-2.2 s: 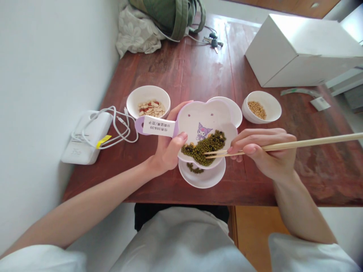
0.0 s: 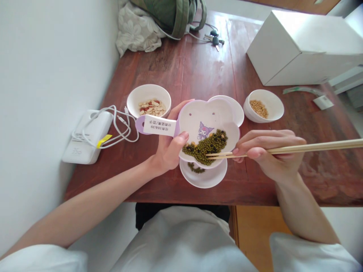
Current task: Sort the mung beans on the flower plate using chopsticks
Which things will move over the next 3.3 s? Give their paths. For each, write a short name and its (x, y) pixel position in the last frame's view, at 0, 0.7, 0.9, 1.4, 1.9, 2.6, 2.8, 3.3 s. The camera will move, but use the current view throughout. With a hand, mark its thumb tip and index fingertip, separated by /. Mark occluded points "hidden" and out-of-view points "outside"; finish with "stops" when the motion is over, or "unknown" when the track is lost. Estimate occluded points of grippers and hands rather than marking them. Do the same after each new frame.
pair of wooden chopsticks: (285, 150) (284, 154) (283, 153) (292, 143) (314, 117) (297, 146) (297, 148) (286, 149)
left hand: (186, 137)/(188, 111) (185, 136)/(190, 116) (186, 136)/(190, 115) (187, 134)/(191, 110) (189, 130)/(186, 107) (187, 137)/(185, 107) (186, 139)/(186, 111) (179, 141)/(181, 118)
right hand: (243, 153)/(236, 161) (239, 157)/(235, 162) (241, 154)/(234, 163) (295, 136)/(270, 145) (281, 101)/(262, 111) (278, 150)/(259, 148) (275, 157)/(255, 152) (296, 152)/(251, 152)

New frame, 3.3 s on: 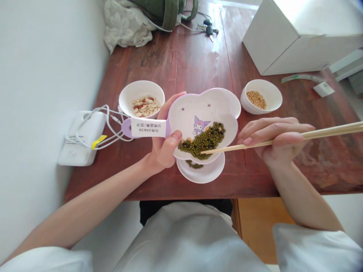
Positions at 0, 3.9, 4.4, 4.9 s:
pair of wooden chopsticks: (282, 140) (289, 142) (284, 168) (286, 179)
left hand: (175, 138)/(175, 114) (177, 138)/(171, 112) (180, 138)/(171, 110) (181, 135)/(164, 103)
right hand: (292, 142)/(247, 145) (279, 144)/(256, 144) (246, 167)/(246, 167) (263, 199)/(257, 185)

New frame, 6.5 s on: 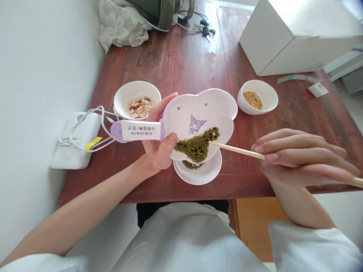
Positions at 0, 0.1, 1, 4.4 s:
pair of wooden chopsticks: (286, 162) (286, 162) (280, 157) hidden
right hand: (330, 182)/(267, 163) (320, 176)/(265, 164) (259, 165)/(239, 162) unknown

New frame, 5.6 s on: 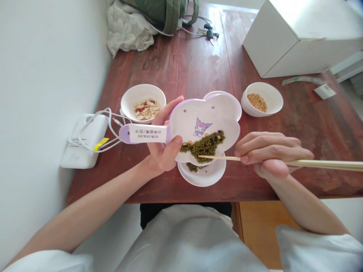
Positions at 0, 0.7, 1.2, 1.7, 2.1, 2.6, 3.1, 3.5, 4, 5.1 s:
pair of wooden chopsticks: (281, 162) (287, 154) (289, 151) (291, 143) (286, 155) (284, 158) (283, 153) (282, 155) (282, 151) (278, 158)
left hand: (184, 141)/(179, 113) (187, 142)/(184, 123) (180, 142)/(172, 120) (187, 142)/(187, 120) (189, 141)/(191, 126) (188, 141)/(186, 133) (188, 142)/(186, 134) (187, 142)/(184, 129) (187, 142)/(186, 130) (182, 142)/(181, 125)
right hand: (271, 179)/(242, 167) (269, 168)/(243, 163) (273, 167)/(244, 161) (299, 139)/(260, 153) (276, 165)/(246, 161) (274, 168)/(244, 163) (281, 161)/(246, 160) (267, 165)/(240, 159) (277, 160)/(244, 159) (273, 172)/(242, 163)

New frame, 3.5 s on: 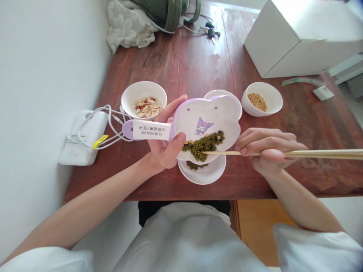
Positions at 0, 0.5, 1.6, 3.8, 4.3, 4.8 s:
pair of wooden chopsticks: (282, 153) (282, 149) (279, 156) (286, 156) (281, 198) (266, 205)
left hand: (188, 140)/(185, 127) (188, 140)/(187, 128) (183, 140)/(181, 123) (184, 135)/(181, 115) (185, 138)/(184, 110) (186, 137)/(181, 106)
right hand: (267, 163)/(240, 157) (277, 158)/(244, 158) (274, 170)/(243, 161) (273, 162)/(248, 155) (250, 210)/(243, 182) (251, 239)/(238, 196)

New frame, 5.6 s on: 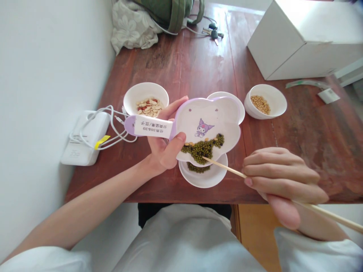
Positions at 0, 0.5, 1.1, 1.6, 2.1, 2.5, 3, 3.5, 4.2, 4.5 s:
white and purple flower-shaped plate with handle: (205, 130) (205, 129) (205, 127) (205, 127) (204, 128) (204, 127) (204, 126) (202, 123) (205, 129) (205, 128)
pair of wooden chopsticks: (283, 193) (283, 192) (282, 174) (287, 166) (294, 157) (296, 154) (296, 154) (293, 152) (291, 164) (291, 164)
left hand: (188, 139)/(186, 108) (186, 139)/(184, 119) (185, 138)/(181, 123) (183, 139)/(179, 127) (184, 139)/(178, 123) (184, 138)/(178, 122) (183, 136)/(173, 108) (180, 137)/(173, 116) (183, 142)/(180, 128) (185, 142)/(181, 125)
right hand: (281, 226)/(250, 191) (279, 220)/(249, 190) (307, 199)/(257, 181) (300, 177)/(251, 172) (328, 162)/(265, 163) (329, 153)/(268, 158) (315, 152)/(262, 159) (324, 155)/(268, 155) (294, 172)/(255, 167) (290, 170)/(251, 167)

